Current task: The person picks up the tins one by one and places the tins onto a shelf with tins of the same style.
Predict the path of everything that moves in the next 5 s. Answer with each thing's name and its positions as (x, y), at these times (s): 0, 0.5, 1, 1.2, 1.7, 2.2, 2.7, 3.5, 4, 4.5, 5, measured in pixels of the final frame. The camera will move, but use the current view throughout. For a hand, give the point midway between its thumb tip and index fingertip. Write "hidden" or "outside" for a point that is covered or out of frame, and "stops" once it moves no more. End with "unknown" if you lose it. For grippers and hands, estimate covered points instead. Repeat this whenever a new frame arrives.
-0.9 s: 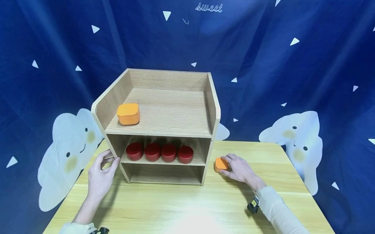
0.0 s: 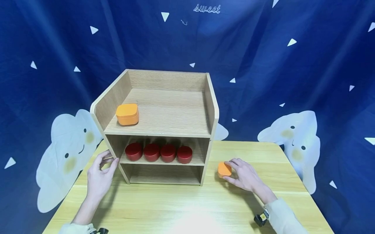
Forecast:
orange square tin: (224, 170) (223, 173) (223, 175) (218, 177) (204, 179) (182, 172) (167, 156) (152, 124) (150, 118) stops
right hand: (223, 171) (221, 174) (222, 176) (217, 178) (201, 179) (180, 171) (164, 156) (150, 124) (148, 117) (147, 116) (149, 119)

